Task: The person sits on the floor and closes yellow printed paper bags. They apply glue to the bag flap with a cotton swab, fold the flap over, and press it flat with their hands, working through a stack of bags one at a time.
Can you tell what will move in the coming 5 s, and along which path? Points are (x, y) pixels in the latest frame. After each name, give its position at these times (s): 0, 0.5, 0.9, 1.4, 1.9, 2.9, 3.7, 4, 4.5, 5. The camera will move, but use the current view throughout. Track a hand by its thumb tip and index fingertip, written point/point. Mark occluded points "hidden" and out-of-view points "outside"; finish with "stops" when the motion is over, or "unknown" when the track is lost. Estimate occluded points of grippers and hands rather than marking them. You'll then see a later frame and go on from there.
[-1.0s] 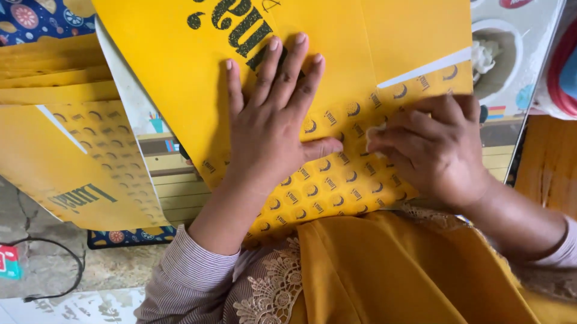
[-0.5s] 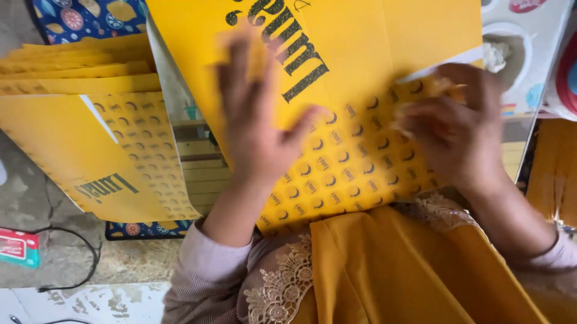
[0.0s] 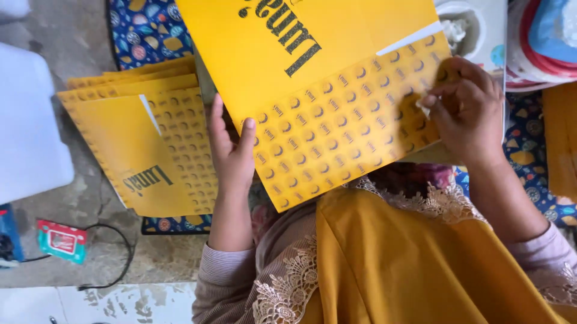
yellow printed paper bag: (314, 59) (310, 70) (309, 74) (320, 81) (328, 83) (283, 84) (281, 92) (291, 92) (291, 95) (304, 94)
small white cotton wad: (424, 106) (444, 99) (449, 97) (447, 91) (451, 93) (449, 108) (446, 107) (439, 97) (419, 95) (415, 92)
left hand: (250, 123)/(220, 98) (228, 165)/(184, 130) (227, 187)/(167, 148) (244, 207)/(175, 170) (248, 187)/(188, 152) (194, 162)/(152, 126) (200, 174)/(159, 140) (201, 189)/(167, 149) (206, 195)/(170, 161) (227, 192)/(184, 159)
right hand: (426, 101)/(438, 106) (446, 94)/(449, 91) (452, 92)/(454, 94) (451, 86)/(453, 82) (455, 86)/(456, 87) (455, 104)/(459, 100) (449, 104)/(454, 99) (442, 91)/(446, 95) (421, 90)/(424, 89) (419, 86)/(423, 87)

